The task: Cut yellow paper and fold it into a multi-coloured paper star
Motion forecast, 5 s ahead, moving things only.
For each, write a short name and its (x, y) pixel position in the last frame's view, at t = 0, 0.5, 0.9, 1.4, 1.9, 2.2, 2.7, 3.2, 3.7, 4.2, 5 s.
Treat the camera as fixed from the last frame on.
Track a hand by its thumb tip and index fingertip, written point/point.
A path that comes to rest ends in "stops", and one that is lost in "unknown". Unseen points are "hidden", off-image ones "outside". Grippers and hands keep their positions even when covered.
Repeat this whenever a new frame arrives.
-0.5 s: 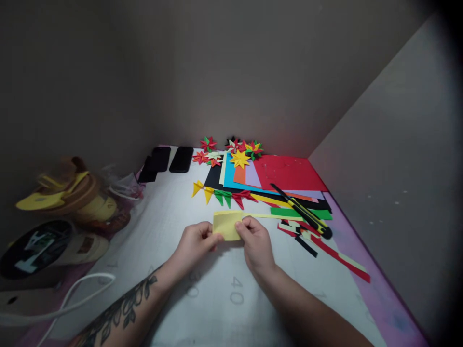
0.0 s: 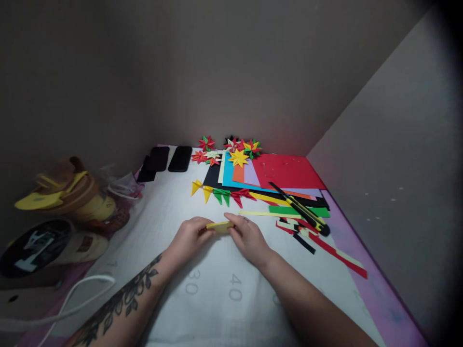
folded yellow paper stack: (220, 227) (217, 224) (220, 226) (218, 230) (217, 236) (225, 238) (227, 228) (223, 241) (220, 225) (219, 217) (208, 212)
black and yellow utility knife: (303, 210) (303, 210) (303, 210) (303, 210) (303, 210) (303, 210) (303, 210) (303, 210) (303, 210) (303, 210) (294, 201)
left hand: (214, 230)/(217, 228) (212, 230)/(217, 227) (213, 226)/(212, 229) (209, 219)/(209, 223) (214, 220)/(213, 227) (219, 227)/(217, 235) (218, 222)/(218, 228) (219, 233)/(218, 242) (210, 218)/(207, 227) (219, 230)/(217, 233) (210, 224)/(208, 223)
right hand: (233, 227)/(222, 214) (233, 230)/(215, 222) (231, 227)/(221, 217) (228, 223)/(228, 217) (222, 224)/(225, 228) (226, 221)/(229, 227) (235, 216)/(237, 222) (229, 227)/(228, 235) (225, 229)/(229, 216) (221, 229)/(225, 217) (292, 203)/(295, 198)

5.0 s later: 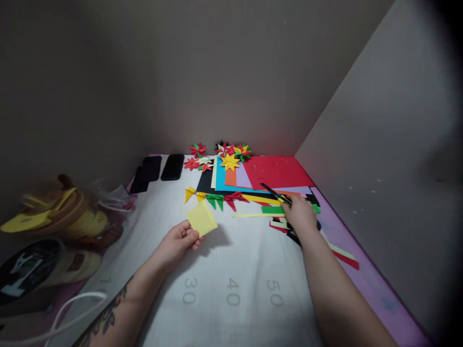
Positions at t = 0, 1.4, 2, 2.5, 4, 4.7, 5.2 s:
folded yellow paper stack: (202, 220) (205, 232) (205, 235) (206, 238) (205, 239) (204, 239) (197, 221)
black and yellow utility knife: (287, 201) (237, 230) (236, 236) (234, 237) (226, 253) (245, 221) (246, 225)
left hand: (204, 231)/(203, 230) (200, 240)/(208, 231) (200, 237)/(213, 230) (197, 239)/(213, 229) (198, 240)/(214, 231) (202, 238)/(200, 226) (190, 222)/(193, 222)
right hand: (285, 203)/(287, 198) (247, 232)/(237, 225) (242, 239)/(231, 232) (239, 242)/(227, 235) (230, 257)/(219, 245) (251, 226)/(243, 216) (253, 234)/(246, 219)

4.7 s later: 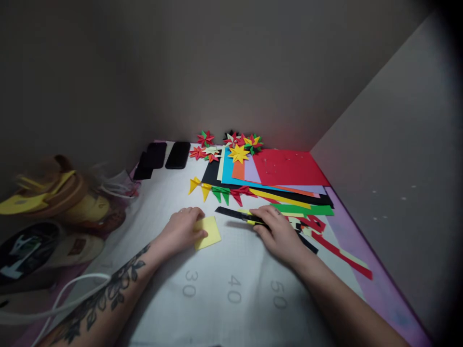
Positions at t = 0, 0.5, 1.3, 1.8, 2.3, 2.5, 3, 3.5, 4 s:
folded yellow paper stack: (207, 232) (201, 215) (201, 214) (203, 219) (207, 226) stops
black and yellow utility knife: (253, 219) (254, 224) (246, 229) (243, 232) (240, 232) (236, 232) (236, 236) (232, 236) (240, 245)
left hand: (205, 232)/(203, 219) (193, 215)/(197, 216) (193, 217)/(197, 216) (196, 225)/(202, 226) (203, 228)/(214, 220) (203, 225)/(215, 217) stops
right hand: (258, 224)/(250, 213) (260, 233)/(254, 217) (253, 240)/(247, 224) (251, 240)/(241, 228) (242, 236)/(233, 226) (241, 239)/(232, 226) (249, 242)/(238, 226) (246, 244)/(234, 227) (252, 254)/(242, 235)

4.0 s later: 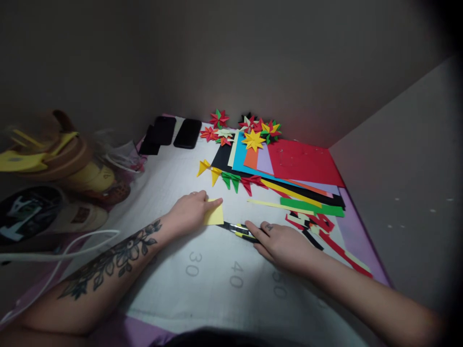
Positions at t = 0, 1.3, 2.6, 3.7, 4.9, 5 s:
folded yellow paper stack: (213, 213) (209, 213) (216, 206) (210, 206) (179, 183) (179, 183)
black and yellow utility knife: (247, 233) (255, 234) (314, 212) stops
left hand: (207, 210)/(222, 201) (210, 205)/(220, 201) (203, 205)/(208, 204) (215, 215)/(213, 221) (207, 205)/(202, 183) (213, 211)/(209, 188)
right hand: (256, 243)/(247, 223) (266, 245)/(257, 224) (231, 207)/(226, 207) (216, 221)/(211, 204) (231, 205)/(233, 204) (227, 210)/(229, 208)

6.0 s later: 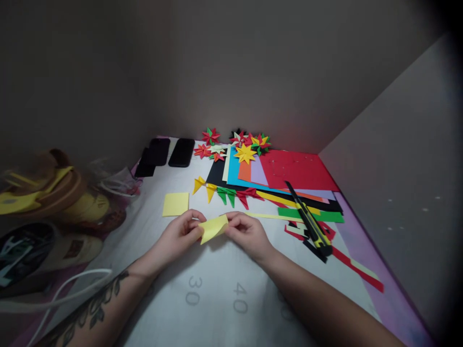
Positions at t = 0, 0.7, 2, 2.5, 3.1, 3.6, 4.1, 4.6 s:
left hand: (207, 229)/(205, 225) (205, 226)/(201, 209) (202, 228)/(211, 228) (206, 230)/(201, 237) (204, 225)/(196, 227) (211, 235)/(205, 220) (209, 233)/(204, 225) (209, 234)/(203, 229)
right hand: (225, 227)/(228, 231) (223, 239)/(211, 240) (221, 228)/(225, 232) (221, 229)/(223, 229) (225, 227)/(229, 230) (221, 231)/(225, 234) (222, 229)/(224, 225) (222, 229)/(224, 233)

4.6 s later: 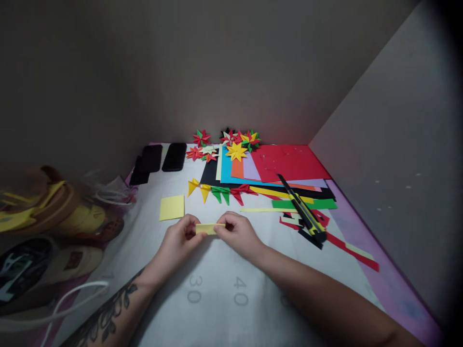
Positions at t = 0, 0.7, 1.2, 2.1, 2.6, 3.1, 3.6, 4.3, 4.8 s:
single yellow paper square: (209, 229) (200, 220) (205, 226) (211, 223) stops
left hand: (205, 234)/(199, 230) (197, 226)/(191, 224) (197, 230)/(198, 218) (195, 231)/(204, 220) (205, 245)/(216, 240) (204, 246)/(214, 242) (203, 243)/(215, 238) (202, 254)/(214, 241) (202, 252)/(215, 241)
right hand: (217, 228)/(220, 232) (228, 217)/(229, 209) (219, 227)/(216, 228) (219, 233)/(216, 237) (223, 231)/(221, 236) (219, 223)/(218, 228) (219, 224)/(218, 228) (218, 226)/(218, 226) (226, 232)/(215, 233)

